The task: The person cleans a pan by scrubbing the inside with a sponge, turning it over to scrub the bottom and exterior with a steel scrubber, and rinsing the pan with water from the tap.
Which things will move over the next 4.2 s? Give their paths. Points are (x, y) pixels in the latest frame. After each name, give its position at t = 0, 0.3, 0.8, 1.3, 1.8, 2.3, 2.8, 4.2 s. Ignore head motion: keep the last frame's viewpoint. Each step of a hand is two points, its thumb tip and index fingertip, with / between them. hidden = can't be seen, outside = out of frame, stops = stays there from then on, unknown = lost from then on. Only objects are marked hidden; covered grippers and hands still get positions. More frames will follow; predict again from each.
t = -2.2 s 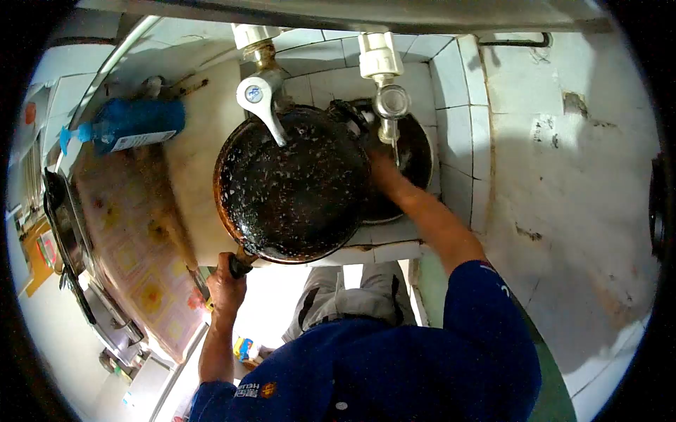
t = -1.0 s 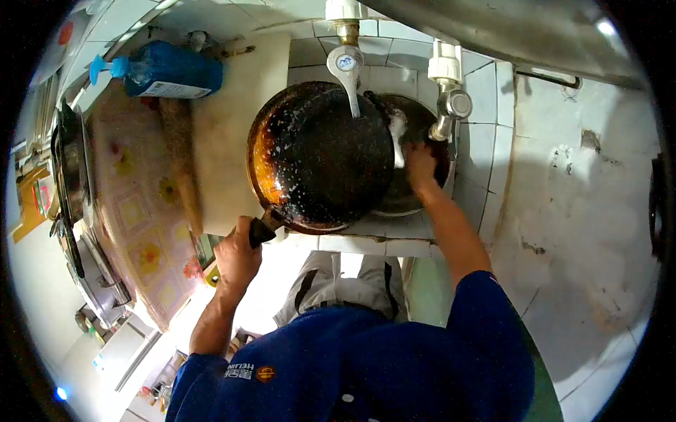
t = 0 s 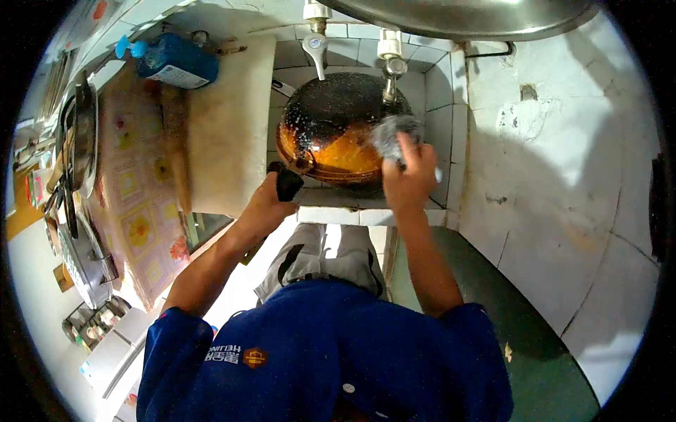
large blackened wok with black and yellow handle: (340, 128) (346, 126) (335, 130) (322, 134) (317, 139) (328, 140) (324, 138) (332, 146)
steel wool scrubber: (396, 137) (377, 138) (352, 156) (295, 150) (315, 159) (288, 145) (309, 152) (431, 169)
left hand: (296, 205)/(286, 179) (302, 207)/(294, 187) (301, 207)/(293, 185) (285, 206)/(275, 189) (283, 207)/(277, 190) (294, 209)/(289, 191) (291, 208)/(287, 193) (283, 215)/(279, 194)
right hand: (390, 162)/(398, 137) (382, 164)/(380, 141) (353, 184)/(344, 163) (306, 180)/(296, 169) (321, 177)/(308, 167) (306, 167)/(292, 159) (323, 176)/(308, 169) (432, 183)/(438, 164)

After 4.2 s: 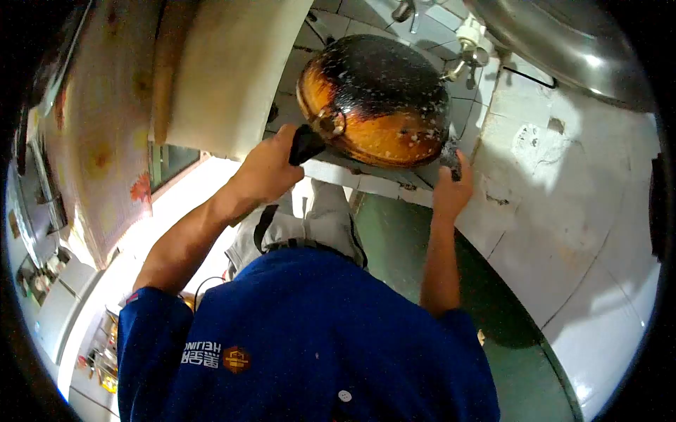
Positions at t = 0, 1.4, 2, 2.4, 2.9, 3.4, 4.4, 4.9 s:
large blackened wok with black and yellow handle: (374, 101) (344, 96) (282, 94) (246, 79) (230, 64) (233, 61) (229, 54) (230, 52)
steel wool scrubber: (451, 155) (391, 123) (372, 102) (361, 90) hidden hidden (445, 95) (439, 90)
small steel pan with long handle: (353, 146) (353, 146) (353, 146) (353, 146) (373, 98) (381, 92) (403, 98) (409, 87)
left hand: (295, 164)/(293, 138) (246, 214)/(246, 192) (219, 244)/(227, 219) (201, 243)/(212, 215) (181, 230)/(198, 201) (174, 223)/(191, 196) (180, 219)/(195, 192) (183, 219)/(199, 192)
right hand: (448, 168)/(458, 152) (391, 140)/(395, 128) (365, 82)/(363, 77) (361, 116)/(359, 105) (333, 136)/(348, 133) (349, 130)/(351, 122) (433, 96)/(444, 94) (427, 94)/(432, 94)

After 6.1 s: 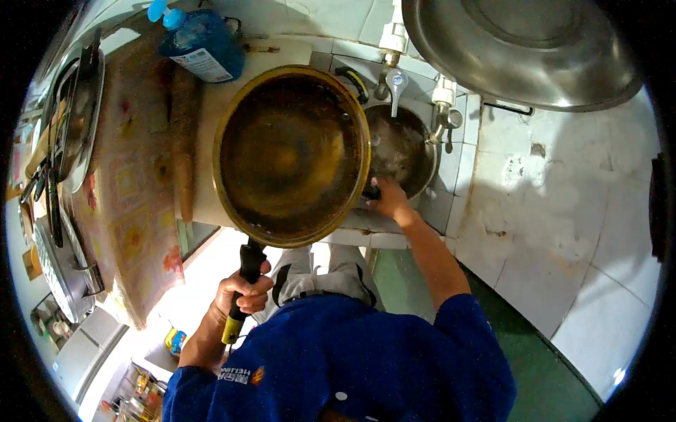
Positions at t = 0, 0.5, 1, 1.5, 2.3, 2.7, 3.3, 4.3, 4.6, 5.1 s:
large blackened wok with black and yellow handle: (292, 156) (349, 155) (367, 161) (354, 173) (324, 181) (329, 159) (350, 171) (424, 213) (441, 218) (459, 210)
small steel pan with long handle: (394, 151) (403, 138) stops
left hand: (246, 289)/(265, 269) (296, 262)/(313, 251) (307, 252)/(322, 247) (290, 266)/(307, 263) (251, 273)/(245, 272) (242, 227)/(230, 235) (258, 193)/(236, 203) (340, 149)/(359, 129) (366, 162)/(382, 143) (394, 171)/(408, 147)
right hand: (372, 199)/(376, 179) (445, 147)/(453, 151) (460, 145)/(462, 150) (385, 139)/(402, 118) (372, 120)/(373, 122) (394, 133)/(390, 126) (402, 154)/(405, 152) (491, 257)/(482, 265) (511, 264)/(498, 285) (537, 231)/(520, 247)

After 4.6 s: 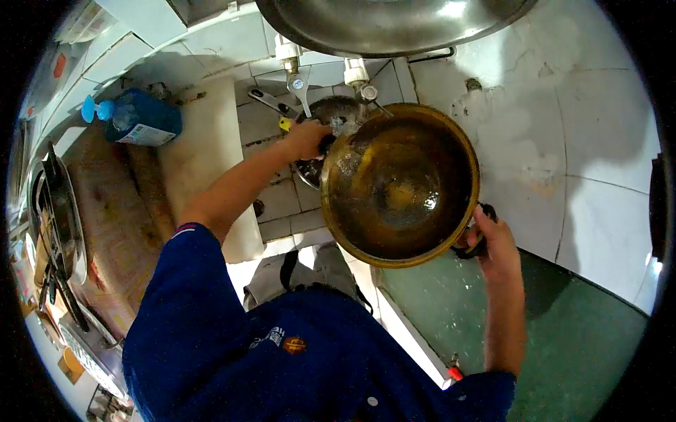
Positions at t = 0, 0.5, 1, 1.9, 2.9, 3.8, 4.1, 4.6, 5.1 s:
large blackened wok with black and yellow handle: (399, 186) (411, 172) (413, 168) (410, 185) (412, 197) (405, 188) (391, 185) (336, 172) (299, 178)
left hand: (319, 161)/(327, 137) (348, 158)/(352, 131) (346, 155)/(348, 126) (307, 114)/(325, 112) (306, 111)/(315, 111) (335, 117)/(347, 121) (335, 125)/(331, 118) (260, 147)/(245, 135) (204, 174)/(200, 174)
right hand: (479, 205)/(474, 230) (481, 166)/(471, 187) (483, 163)/(473, 190) (486, 223)/(487, 228) (483, 243)/(483, 243) (476, 229)/(477, 229) (462, 218)/(459, 217) (404, 173)/(410, 174) (354, 136)/(370, 148)

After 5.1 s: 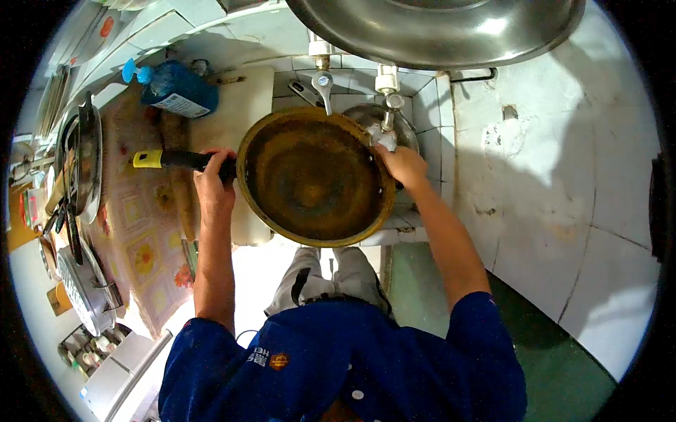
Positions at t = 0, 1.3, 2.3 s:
large blackened wok with black and yellow handle: (316, 176) (350, 187) (339, 165)
left hand: (223, 152)/(220, 151) (262, 145)/(261, 152) (233, 144)/(243, 158)
right hand: (381, 146)/(397, 162) (308, 140)/(311, 122) (400, 129)/(396, 132)

